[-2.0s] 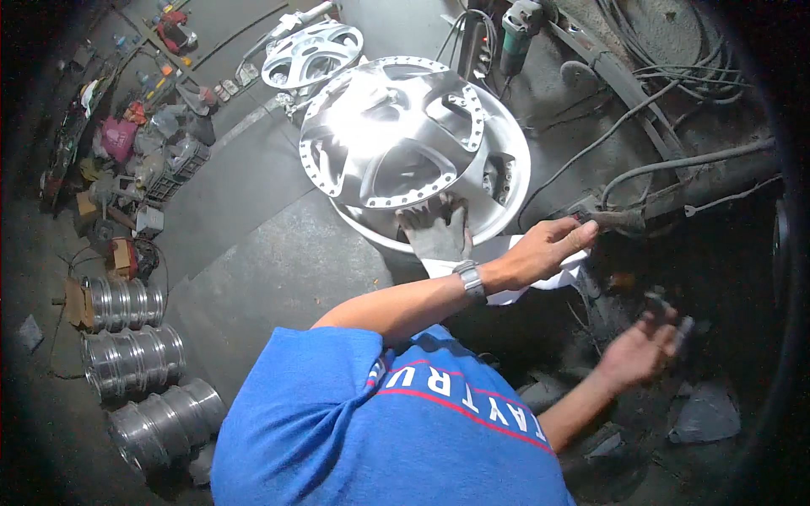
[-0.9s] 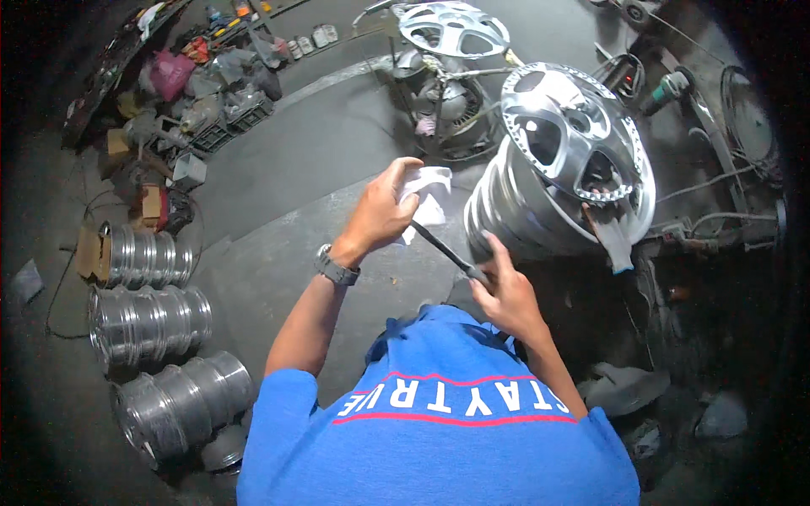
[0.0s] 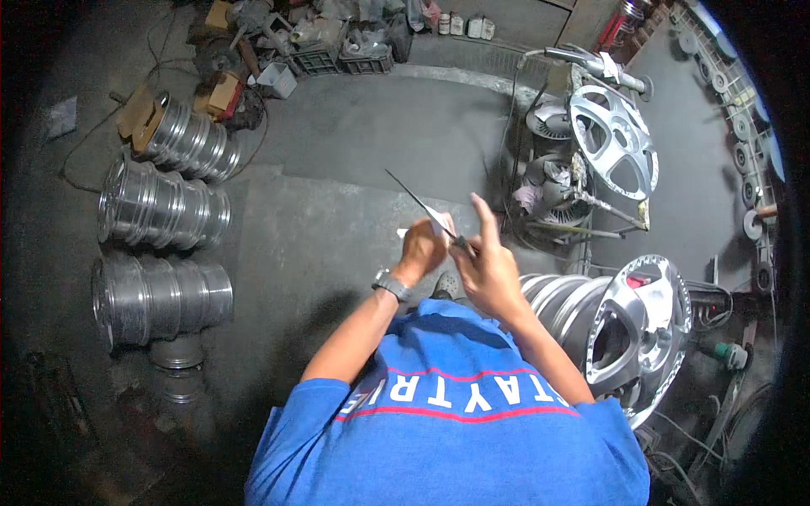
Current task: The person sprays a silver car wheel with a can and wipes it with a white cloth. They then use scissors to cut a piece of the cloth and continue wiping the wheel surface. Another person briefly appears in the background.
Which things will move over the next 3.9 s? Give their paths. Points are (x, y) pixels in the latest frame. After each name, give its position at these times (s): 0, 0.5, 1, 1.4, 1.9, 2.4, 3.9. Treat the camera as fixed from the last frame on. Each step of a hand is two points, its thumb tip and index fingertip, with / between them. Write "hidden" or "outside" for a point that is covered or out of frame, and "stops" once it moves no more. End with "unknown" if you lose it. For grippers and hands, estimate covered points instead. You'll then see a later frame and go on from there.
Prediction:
long thin metal knife: (433, 215) (470, 158) (370, 103) (357, 58) outside outside outside
large white cloth: (434, 225) (396, 200) (331, 47) (324, 39) (415, 5) outside (457, 24)
left hand: (442, 227)/(441, 229) (397, 178)/(396, 185) (343, 25)/(352, 37) (286, 9)/(300, 15) (401, 28)/(400, 9) outside (457, 18)/(456, 24)
right hand: (458, 258)/(483, 200) (462, 163)/(489, 123) (376, 119)/(406, 117) (384, 62)/(415, 68) (432, 2)/outside (496, 7)/outside outside

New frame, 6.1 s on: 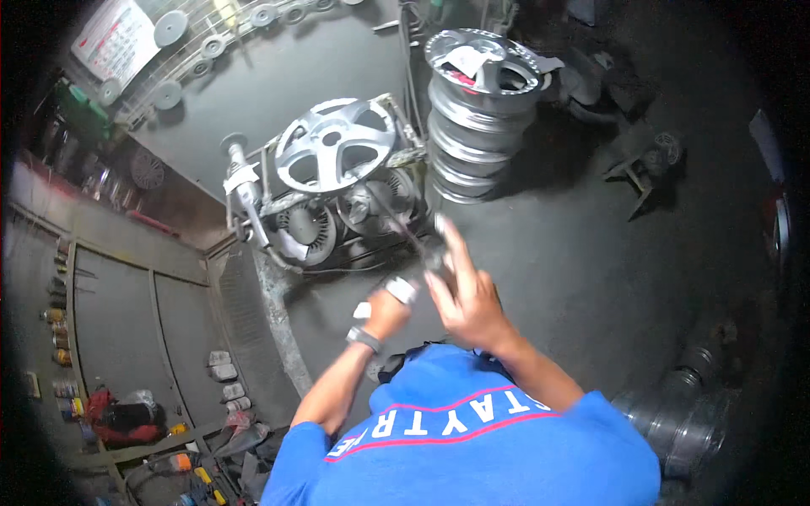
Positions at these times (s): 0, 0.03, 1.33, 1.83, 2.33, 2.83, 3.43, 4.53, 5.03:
long thin metal knife: (402, 228) (426, 218) (553, 66) (541, 70) (554, 68) (554, 68) (554, 68) (554, 68) hidden
large white cloth: (395, 293) (412, 306) (440, 166) (469, 154) (470, 118) (451, 129) (448, 121) (384, 173) (364, 207)
left hand: (415, 298)/(413, 290) (430, 305)/(428, 298) (441, 179)/(436, 175) (466, 156)/(463, 155) (466, 117)/(467, 122) (449, 127)/(445, 127) (428, 124)/(426, 123) (348, 179)/(344, 175) (329, 222)/(331, 210)
right hand: (422, 277)/(442, 210) (437, 258)/(463, 193) (563, 84)/(575, 70) (554, 87)/(560, 68) (541, 69)/(540, 63) (460, 132)/(442, 115) (457, 108)/(449, 90) (468, 48)/(466, 32) (370, 187)/(336, 170)

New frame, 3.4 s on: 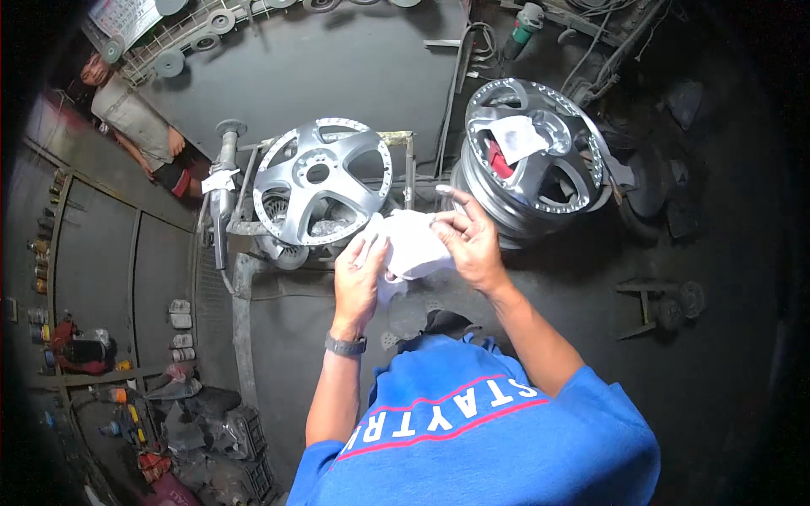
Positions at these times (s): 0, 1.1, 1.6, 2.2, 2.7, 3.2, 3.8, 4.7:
large white cloth: (408, 248) (309, 281) (274, 317) (229, 345) (188, 306) (190, 264) (212, 205) (178, 210)
small square of white cloth: hidden hidden hidden (206, 316) (191, 286) (204, 254) (233, 219) (156, 255)
left hand: (382, 241)/(385, 231) (260, 286)/(264, 271) (232, 325)/(242, 305) (208, 337)/(201, 323) (183, 294)/(179, 291) (175, 232)/(180, 234) (212, 209)/(209, 198) (154, 243)/(150, 238)
right hand: (433, 228)/(441, 189) (513, 116)/(522, 92) (278, 306)/(255, 264) (212, 322)/(196, 295) (194, 277)/(191, 266) (207, 233)/(211, 230) (237, 203)/(243, 200) (171, 252)/(166, 246)

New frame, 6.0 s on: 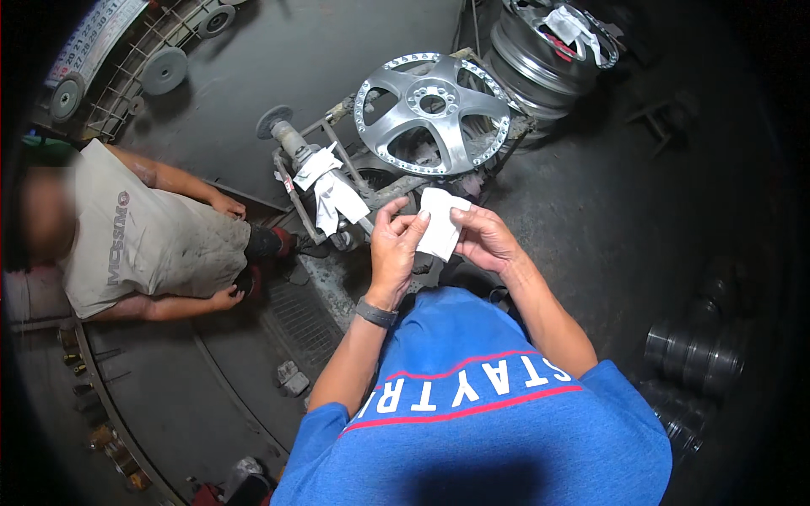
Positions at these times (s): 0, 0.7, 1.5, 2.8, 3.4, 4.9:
small square of white cloth: (440, 223) (455, 234) (441, 208) (519, 180) (539, 184) (404, 91)
left hand: (424, 217)/(413, 202) (421, 224)/(432, 219) (423, 189)/(423, 183) (509, 167)/(501, 167) (528, 170)/(523, 172) (370, 180)/(376, 178)
right hand: (457, 207)/(440, 199) (471, 230)/(465, 225) (471, 228)/(468, 181) (526, 165)/(516, 162) (539, 170)/(526, 167) (418, 100)/(402, 91)

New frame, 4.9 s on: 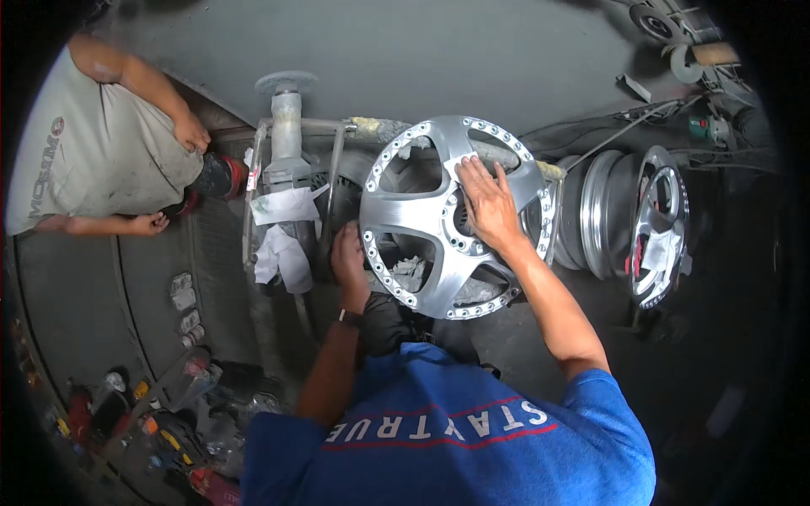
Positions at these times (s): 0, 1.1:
small square of white cloth: (461, 167) (435, 121)
left hand: (345, 227)/(355, 220) (341, 225)/(378, 227)
right hand: (465, 192)/(459, 166) (435, 143)/(444, 120)

